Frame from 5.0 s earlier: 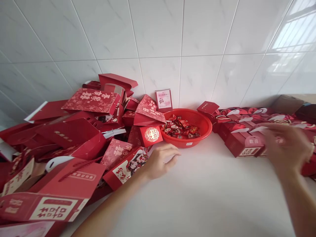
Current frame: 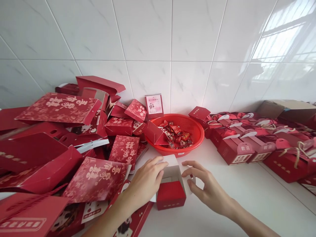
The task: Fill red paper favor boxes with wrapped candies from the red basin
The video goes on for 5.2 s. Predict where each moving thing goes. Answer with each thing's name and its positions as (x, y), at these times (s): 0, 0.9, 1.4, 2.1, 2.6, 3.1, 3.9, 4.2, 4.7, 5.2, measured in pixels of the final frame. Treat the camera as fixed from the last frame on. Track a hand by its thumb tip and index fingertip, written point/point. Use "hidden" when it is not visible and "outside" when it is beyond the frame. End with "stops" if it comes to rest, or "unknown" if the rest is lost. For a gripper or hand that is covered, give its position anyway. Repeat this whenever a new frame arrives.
small red box with round gold emblem: (170, 188) (172, 190) (178, 186) (177, 185) (178, 184) stops
red floral favor box with gold lettering: (155, 134) (155, 134) (155, 134) (155, 134) (155, 134) (155, 134) (155, 120) (156, 115) (147, 121) (145, 141)
left hand: (161, 170)/(171, 168) (175, 213)/(170, 163) (185, 217)/(176, 169) (184, 214)/(177, 174) (185, 212)/(178, 175) (184, 211)/(176, 180) stops
right hand: (190, 181)/(183, 181) (188, 170)/(183, 168) unknown

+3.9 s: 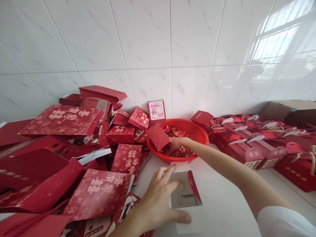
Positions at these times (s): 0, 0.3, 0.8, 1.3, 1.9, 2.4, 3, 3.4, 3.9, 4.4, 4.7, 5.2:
red floral favor box with gold lettering: (158, 127) (158, 122) (150, 128) (149, 151) (150, 164) stops
handful of red wrapped candies: hidden hidden hidden hidden hidden hidden (186, 133) (188, 135) (175, 171) (182, 193) (184, 198) (184, 198)
left hand: (195, 228)/(184, 189) (197, 228)/(184, 189) (197, 230)/(183, 189) (195, 228)/(184, 191) (195, 227)/(183, 193) (193, 228)/(183, 191) (194, 223)/(184, 188) (196, 222)/(183, 179) (193, 215)/(182, 167) (193, 218)/(181, 166) (192, 219)/(181, 167) (197, 222)/(182, 167)

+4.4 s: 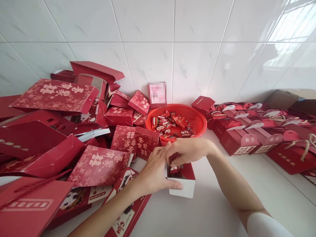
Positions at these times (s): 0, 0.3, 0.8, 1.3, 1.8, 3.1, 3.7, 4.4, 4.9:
handful of red wrapped candies: (175, 169) (175, 177) stops
few red wrapped candies: hidden hidden hidden hidden hidden hidden (167, 123) (180, 119) (179, 155)
left hand: (184, 189)/(177, 147) (183, 190)/(176, 148) (186, 192)/(177, 148) (187, 195)/(177, 151) (187, 196)/(178, 155) (187, 195)/(179, 161) (186, 196)/(179, 167) (186, 191)/(178, 159) (186, 189)/(177, 147)
right hand: (175, 167)/(176, 170) (176, 170)/(175, 168) (186, 159)/(183, 155) (165, 134)/(164, 132) (161, 126)/(166, 122) (171, 130)/(168, 129) (164, 127)/(165, 125) (177, 117)/(177, 115) (178, 159)/(170, 161)

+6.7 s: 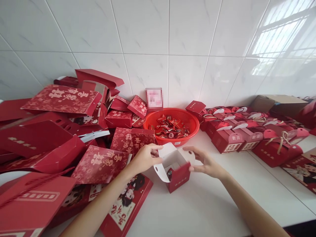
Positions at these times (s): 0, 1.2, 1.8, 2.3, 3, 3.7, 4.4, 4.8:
small red box with round gold emblem: (175, 169) (172, 172) (172, 171) (173, 175) (170, 169) (185, 169) (258, 153) (259, 156)
left hand: (164, 161)/(164, 148) (164, 159)/(165, 138) (171, 175)/(172, 155) (177, 172)/(180, 157) (170, 172)/(172, 160) (187, 181)/(187, 161) (180, 177)/(181, 160) (162, 149)/(164, 141)
right hand: (189, 169)/(183, 151) (183, 172)/(181, 155) (182, 167)/(180, 151) (179, 174)/(174, 164) (180, 173)/(175, 156) (183, 175)/(183, 158) (257, 153)/(261, 144) (237, 147)/(240, 138)

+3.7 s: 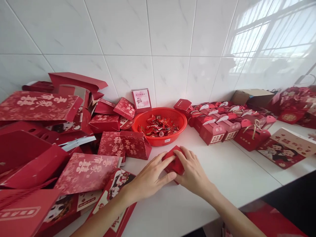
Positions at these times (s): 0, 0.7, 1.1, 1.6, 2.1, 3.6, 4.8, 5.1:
small red box with round gold emblem: (174, 163) (238, 141) (235, 142) stops
red favor box with wedding couple picture: (114, 204) (114, 204) (114, 204) (114, 204) (152, 186) (150, 166) (152, 163) (152, 163)
left hand: (176, 174)/(176, 156) (169, 171)/(170, 156) (150, 146)/(152, 140) (134, 141)/(137, 138) (146, 182)/(154, 154) (149, 147)/(151, 146) (137, 127)/(139, 124) (132, 141)/(139, 136)
right hand: (174, 170)/(172, 153) (236, 141)/(239, 133) (218, 138)/(220, 129) (134, 187)/(137, 179) (156, 158)/(160, 161) (156, 165)/(158, 160) (165, 119)/(164, 120) (161, 121)/(161, 122)

